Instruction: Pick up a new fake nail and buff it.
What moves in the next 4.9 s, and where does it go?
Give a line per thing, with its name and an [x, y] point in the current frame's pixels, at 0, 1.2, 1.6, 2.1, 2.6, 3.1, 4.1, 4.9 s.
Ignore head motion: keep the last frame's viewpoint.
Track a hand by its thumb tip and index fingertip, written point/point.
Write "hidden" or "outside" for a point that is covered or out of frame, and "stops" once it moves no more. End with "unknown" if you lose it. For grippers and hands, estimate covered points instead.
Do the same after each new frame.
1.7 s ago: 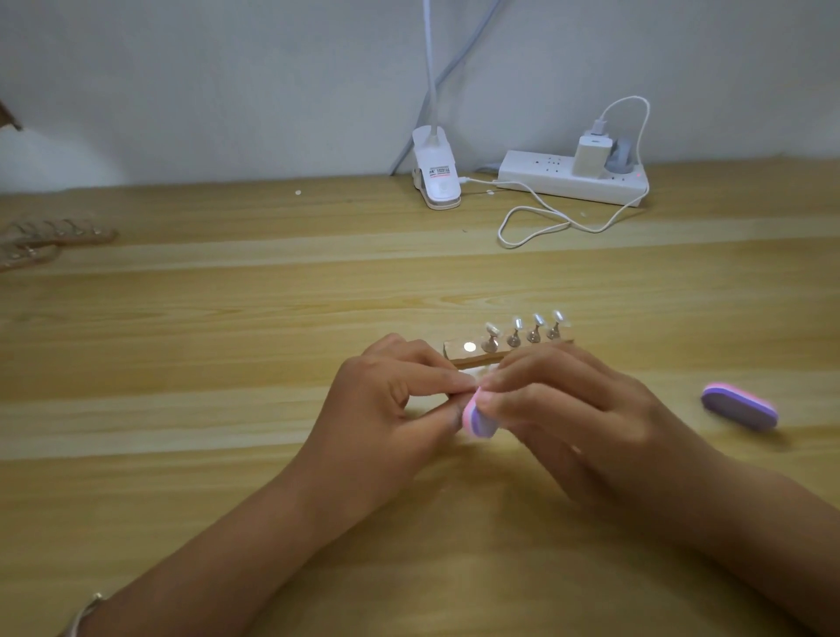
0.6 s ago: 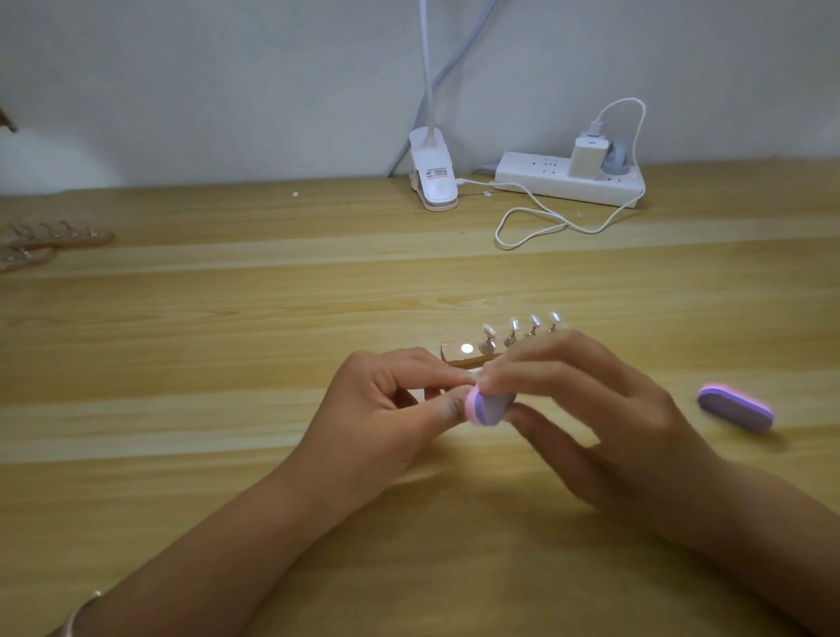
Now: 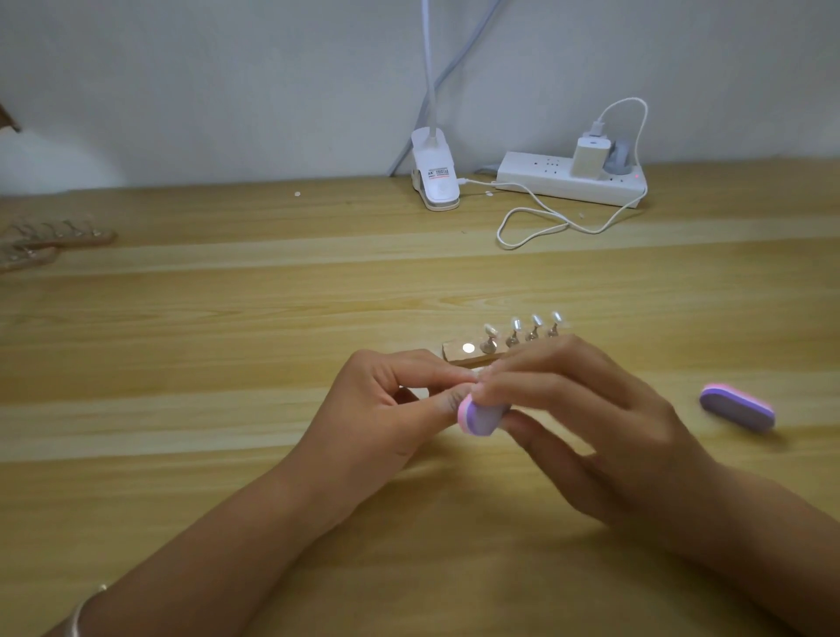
pink and purple nail buffer: [482, 411] [517, 368] [508, 378] [509, 381] [486, 421] [527, 362] [523, 371] [497, 397]
left hand: [482, 390]/[496, 378] [484, 381]/[501, 403] [481, 388]/[493, 419] [478, 385]/[486, 429] [486, 390]/[490, 437] [484, 384]/[494, 430] stops
right hand: [507, 394]/[484, 381] [534, 370]/[520, 357] [530, 377]/[512, 364] [531, 373]/[510, 363] [518, 398]/[488, 387] [549, 362]/[524, 347] [541, 369]/[518, 351] [533, 375]/[500, 367]

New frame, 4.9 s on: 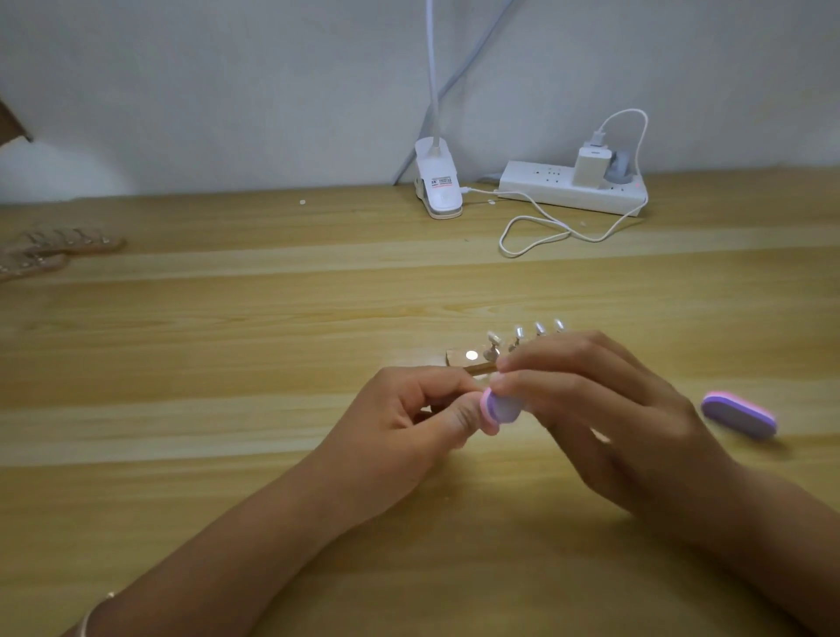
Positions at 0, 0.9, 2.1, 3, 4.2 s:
pink and purple nail buffer: [500, 405] [501, 401] [483, 419] [490, 415] [598, 296]
left hand: [493, 400]/[498, 436] [488, 401]/[492, 406] [491, 416]/[501, 401] [498, 416]/[508, 416] [446, 348]/[450, 348]
right hand: [536, 383]/[503, 375] [534, 391]/[502, 378] [522, 395]/[490, 386] [532, 390]/[498, 383] [584, 295]/[595, 292]

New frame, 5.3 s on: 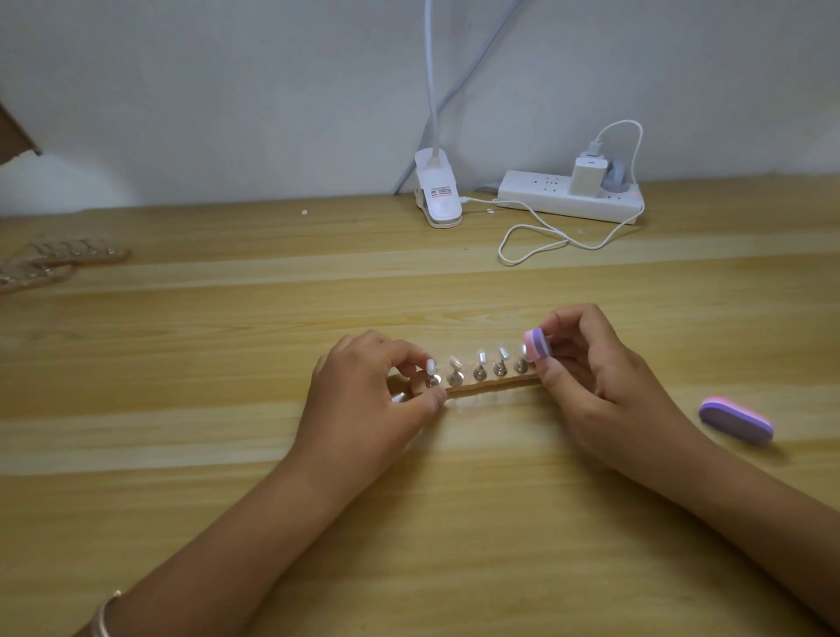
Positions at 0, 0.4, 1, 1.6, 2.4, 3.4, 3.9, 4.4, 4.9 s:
pink and purple nail buffer: [537, 344] [535, 345] [533, 345] [596, 300] [538, 370] [506, 420] [486, 418] [498, 417] [499, 413]
cream fake nail tip: [454, 363] [454, 363] [454, 368] [490, 449] [493, 454] hidden hidden hidden hidden
small metal nail holder: [455, 377] [455, 377] [456, 380] [481, 445] [478, 451] hidden hidden hidden hidden
left hand: [443, 385]/[440, 363] [430, 380]/[439, 368] [468, 375]/[470, 364] [487, 450]/[499, 444] [492, 470]/[500, 453] [479, 433]/[501, 424] [473, 415]/[497, 410] [479, 414]/[498, 403] [487, 409]/[499, 407]
right hand: [529, 352]/[536, 342] [527, 350]/[534, 342] [525, 351]/[531, 344] [591, 296]/[603, 286] [551, 373]/[542, 354] [530, 412]/[505, 400] [514, 408]/[486, 391] [493, 437]/[494, 401] [499, 436]/[491, 392]

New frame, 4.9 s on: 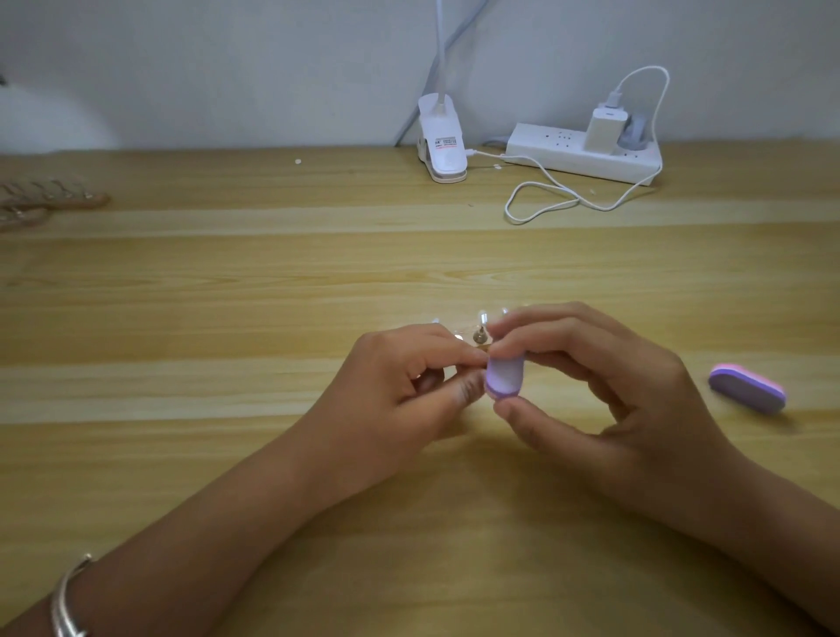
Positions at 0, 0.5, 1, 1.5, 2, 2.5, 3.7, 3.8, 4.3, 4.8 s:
pink and purple nail buffer: [504, 372] [508, 359] [513, 357] [520, 353] [515, 352] [514, 362] [505, 374] [512, 357] [518, 355] [523, 347]
cream fake nail tip: hidden hidden hidden [492, 358] [488, 350] [488, 345] hidden hidden hidden [485, 247]
left hand: [491, 367]/[502, 366] [486, 363]/[505, 359] [483, 371]/[504, 354] [485, 362]/[500, 354] [483, 355]/[497, 350] [483, 351]/[499, 346] [492, 350]/[528, 377] [489, 350]/[515, 375] [491, 354]/[515, 380] [480, 354]/[503, 380]
right hand: [502, 395]/[496, 349] [503, 386]/[517, 367] [510, 380]/[523, 368] [523, 374]/[531, 360] [513, 377]/[527, 364] [523, 384]/[527, 371] [520, 383]/[521, 379] [518, 375]/[529, 370] [521, 378]/[530, 365] [529, 368]/[536, 357]

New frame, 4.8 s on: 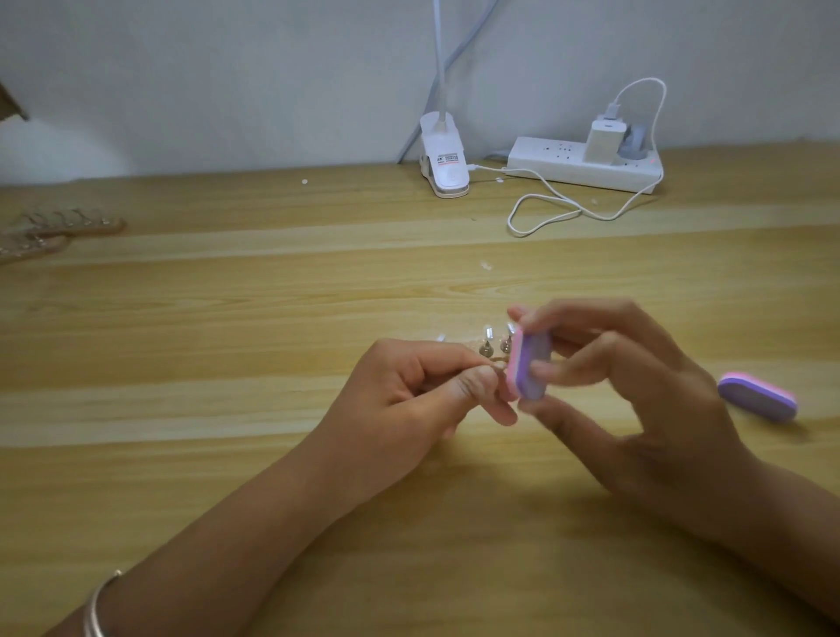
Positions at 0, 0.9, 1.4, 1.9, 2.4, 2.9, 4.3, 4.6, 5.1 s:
pink and purple nail buffer: [528, 363] [557, 335] [576, 318] [575, 337] [567, 349] [577, 352] [494, 362] [487, 370] [498, 359]
cream fake nail tip: [487, 265] hidden hidden [498, 356] [500, 382] hidden hidden hidden [474, 345]
left hand: [485, 370]/[509, 395] [477, 356]/[497, 375] [472, 351]/[495, 383] [483, 362]/[501, 391] [491, 381]/[508, 410] [495, 390]/[501, 416] [476, 373]/[494, 357] [476, 367]/[497, 347] [472, 353]/[490, 349]
right hand: [534, 383]/[541, 372] [484, 251]/[485, 253] [515, 334]/[514, 349] [512, 348]/[505, 359] [509, 370]/[504, 379] [489, 391]/[514, 373] [490, 390]/[490, 343] [488, 392]/[488, 347] [498, 381]/[499, 339]

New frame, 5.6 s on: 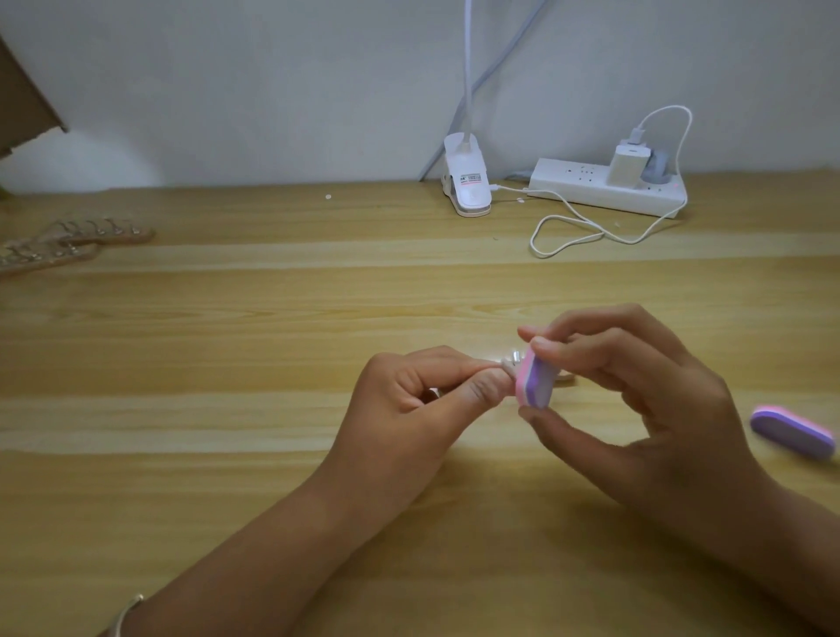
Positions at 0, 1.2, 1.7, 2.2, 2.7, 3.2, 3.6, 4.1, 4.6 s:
pink and purple nail buffer: [537, 377] [539, 371] [522, 396] [563, 345] [541, 375] [530, 395] [537, 388] stops
cream fake nail tip: [508, 369] [512, 371] [511, 371] [510, 372] [510, 384] [509, 389] [509, 392] [511, 390] [516, 389]
left hand: [505, 379]/[521, 384] [509, 377]/[534, 399] [509, 382]/[534, 389] [505, 377]/[528, 404] [505, 385]/[514, 429] [503, 385]/[507, 436] [501, 387]/[499, 443] [507, 387]/[503, 436] [513, 388]/[511, 436]
right hand: [528, 402]/[535, 359] [538, 394]/[546, 375] [528, 404]/[527, 384] [559, 366]/[568, 338] [541, 392]/[541, 361] [536, 403]/[531, 380] [541, 401]/[533, 374] [544, 405]/[538, 374] [544, 403]/[543, 369]

